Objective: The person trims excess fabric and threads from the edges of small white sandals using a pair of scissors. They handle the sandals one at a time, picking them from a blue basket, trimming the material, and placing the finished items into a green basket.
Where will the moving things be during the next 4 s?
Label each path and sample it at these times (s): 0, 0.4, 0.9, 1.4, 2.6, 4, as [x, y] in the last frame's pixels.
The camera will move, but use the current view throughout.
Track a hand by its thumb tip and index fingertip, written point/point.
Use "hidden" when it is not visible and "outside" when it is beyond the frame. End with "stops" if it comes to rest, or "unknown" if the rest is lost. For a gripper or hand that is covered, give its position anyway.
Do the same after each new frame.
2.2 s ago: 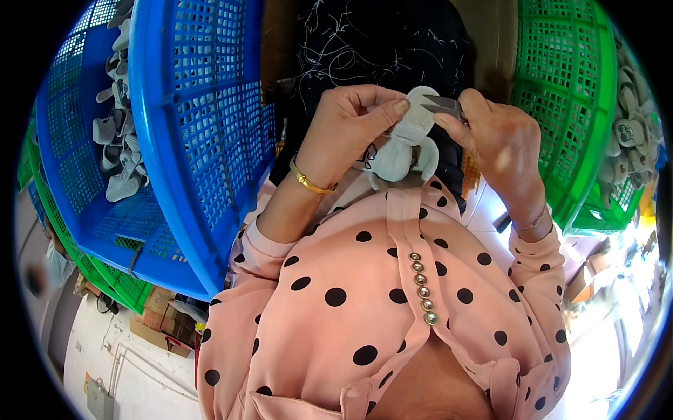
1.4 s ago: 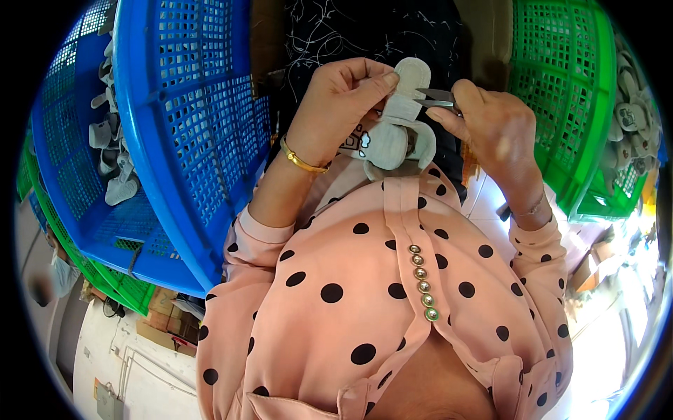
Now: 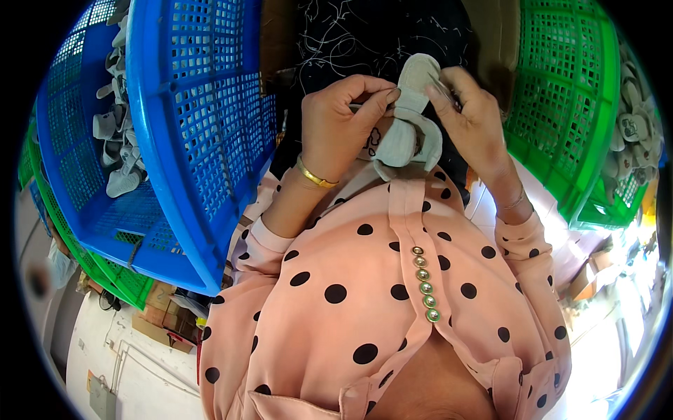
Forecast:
small white sandal with tractor print: [408, 126] [407, 125] [396, 129] [410, 141] [405, 165] [404, 165]
small metal thread scissors: [446, 90] [424, 89] [438, 76] [449, 86] [416, 133] [432, 121]
left hand: [394, 95]/[392, 90] [386, 91]/[385, 86] [345, 72]/[344, 60] [394, 134]/[391, 123] [380, 154]/[379, 142] [381, 158]/[379, 142]
right hand: [420, 93]/[440, 90] [421, 101]/[456, 99] [417, 91]/[443, 85] [424, 101]/[417, 113] [413, 147]/[454, 140] [423, 144]/[454, 122]

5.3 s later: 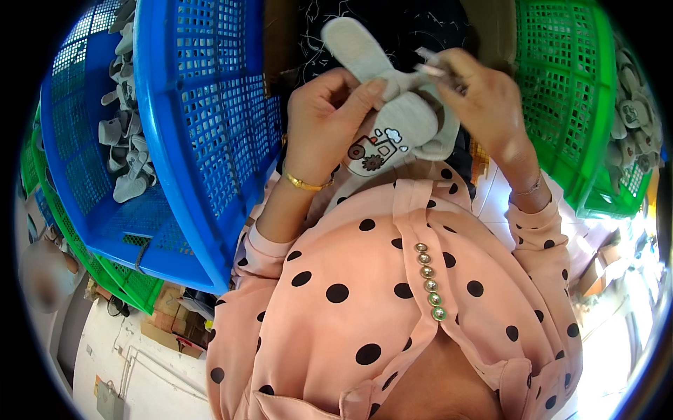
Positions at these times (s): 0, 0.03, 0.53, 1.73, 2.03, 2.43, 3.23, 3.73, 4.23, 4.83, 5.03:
small white sandal with tractor print: [402, 118] [402, 113] [407, 106] [427, 125] [438, 128] [419, 129] [406, 134] [409, 130] [408, 132] [415, 139] [418, 102]
small metal thread scissors: [440, 67] [455, 63] [458, 97] [463, 100] [456, 98] [442, 95] [458, 99] [443, 86] [436, 85] [438, 83] [484, 74]
left hand: [378, 85]/[374, 98] [374, 81]/[372, 92] [391, 144]/[383, 121] [422, 108]/[417, 106] [419, 114]/[416, 108] [412, 104]/[410, 99] [405, 95]/[408, 89] [406, 94]/[407, 87] [407, 95]/[408, 89] [412, 101]/[412, 93] [394, 80]/[394, 75]
right hand: [437, 81]/[442, 61] [447, 73]/[450, 52] [449, 104]/[454, 78] [454, 102]/[450, 90] [449, 100]/[443, 88] [441, 104]/[440, 87] [458, 109]/[489, 105] [466, 90]/[467, 81] [474, 100]/[469, 98] [461, 101]/[464, 90] [459, 112]/[490, 78]

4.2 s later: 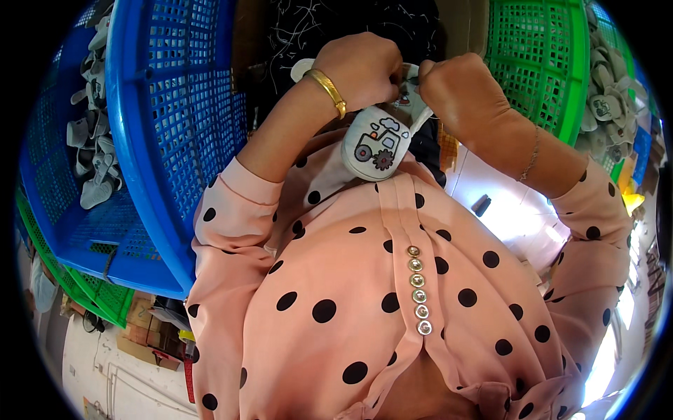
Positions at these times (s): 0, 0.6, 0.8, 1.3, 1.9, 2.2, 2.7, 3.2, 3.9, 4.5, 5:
small white sandal with tractor print: [385, 128] [393, 135] [398, 97] [398, 75] [382, 104] [357, 140] [355, 137] [355, 138] [362, 132] [375, 100] [386, 87]
small metal thread scissors: [414, 82] [417, 81] [467, 72] [462, 74] [416, 80] [399, 88] [378, 102] [369, 101] [386, 88] [396, 82] [408, 87]
left hand: [386, 90]/[387, 85] [391, 97]/[390, 89] [375, 75]/[374, 70] [322, 57]/[309, 42] [370, 84]/[368, 77] [357, 110]/[360, 108] [336, 111]/[342, 105] [336, 109]/[342, 106] [345, 98]/[341, 88] [355, 102]/[350, 85] [377, 108]/[378, 96]
right hand: [452, 98]/[448, 95] [440, 98]/[444, 88] [441, 108]/[472, 76] [434, 70]/[444, 71] [392, 88]/[399, 87] [376, 104]/[376, 105] [373, 117]/[401, 101] [366, 113]/[392, 100] [365, 98]/[368, 97] [375, 88]/[377, 79] [393, 90]/[386, 106]

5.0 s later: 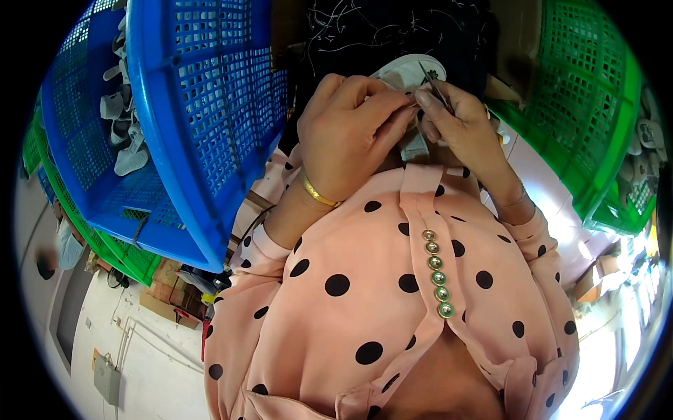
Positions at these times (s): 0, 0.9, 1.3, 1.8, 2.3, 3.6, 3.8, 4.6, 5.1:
small white sandal with tractor print: [412, 89] [410, 94] [409, 94] [394, 97] [397, 93] [402, 91] [407, 87] [409, 96] [410, 96]
small metal thread scissors: [437, 90] [419, 107] [418, 113] [416, 107] [440, 102] [437, 49] [442, 51] [423, 80] [416, 77]
left hand: [400, 112]/[400, 101] [397, 103]/[386, 105] [386, 96]/[380, 100] [346, 91]/[349, 86] [365, 122]/[376, 99] [381, 98]/[382, 78] [390, 85]/[389, 70] stops
right hand: [419, 93]/[413, 108] [419, 115]/[450, 117] [417, 120]/[451, 119] [391, 119]/[396, 120] [410, 109]/[412, 101] [418, 68]/[421, 77] [420, 63]/[424, 74] [429, 89]/[458, 85] [426, 86]/[449, 82]

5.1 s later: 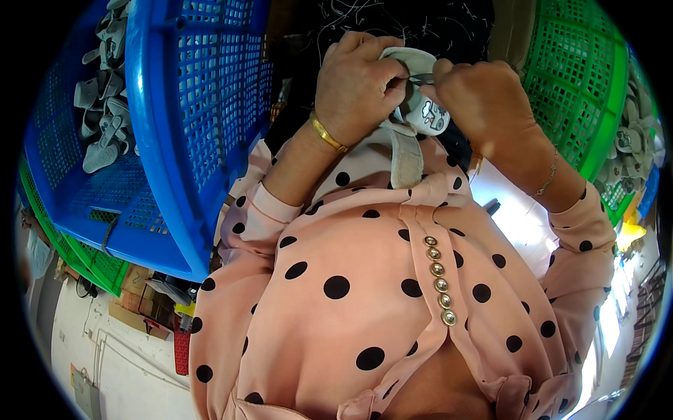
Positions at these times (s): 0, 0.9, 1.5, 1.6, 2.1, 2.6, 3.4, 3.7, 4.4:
small white sandal with tractor print: [415, 97] [414, 96] [412, 97] [412, 97] [405, 101] [395, 97] [443, 45] [464, 62] [522, 31]
small metal thread scissors: [423, 79] [418, 77] [417, 78] [416, 78] [433, 89] [445, 74] [526, 72] [526, 36] [580, 18]
left hand: [396, 80]/[398, 74] [395, 78]/[398, 73] [392, 78]/[396, 73] [393, 78]/[398, 73] [386, 91]/[387, 84] [328, 68]/[298, 20] [382, 42]/[402, 12] [389, 58]/[429, 24] outside
right hand: [433, 88]/[456, 87] [447, 94]/[447, 93] [433, 85]/[448, 81] [432, 87]/[445, 83] [434, 107]/[456, 88] [421, 79]/[434, 79] [507, 71]/[514, 49] [503, 32]/[508, 23] [573, 35]/[563, 7]

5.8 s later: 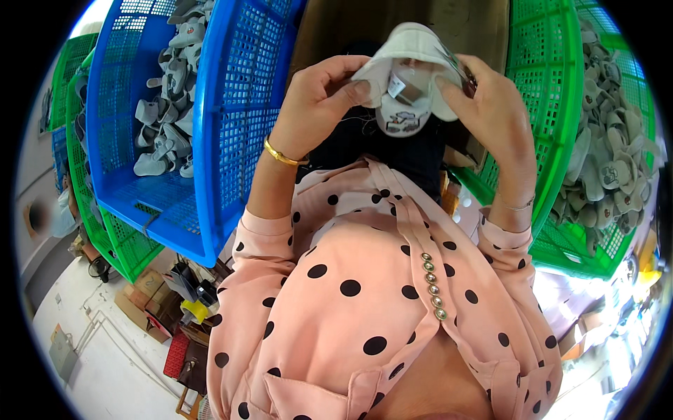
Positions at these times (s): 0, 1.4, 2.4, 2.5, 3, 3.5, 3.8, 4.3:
small white sandal with tractor print: [407, 79] [403, 41] [389, 35] [396, 27] hidden hidden hidden hidden
small metal thread scissors: [461, 71] [475, 91] [497, 92] [501, 83] [508, 72] [462, 83] [444, 79] [414, 64]
small white sandal with strap: hidden hidden hidden hidden [250, 24] [250, 24] [262, 21] [121, 84]
left hand: [367, 87]/[371, 66] [430, 80]/[425, 60] [382, 118]/[391, 111] [335, 128]/[340, 127] [187, 144]/[186, 137] [275, 73]/[273, 66] [293, 55]/[286, 61] [179, 77]/[193, 75]
right hand: [442, 81]/[452, 67] [455, 86]/[464, 66] [463, 82]/[452, 80] [463, 80]/[460, 67] [531, 57]/[510, 51] [455, 78]/[447, 80] [437, 82]/[429, 86] [399, 71]/[391, 83]

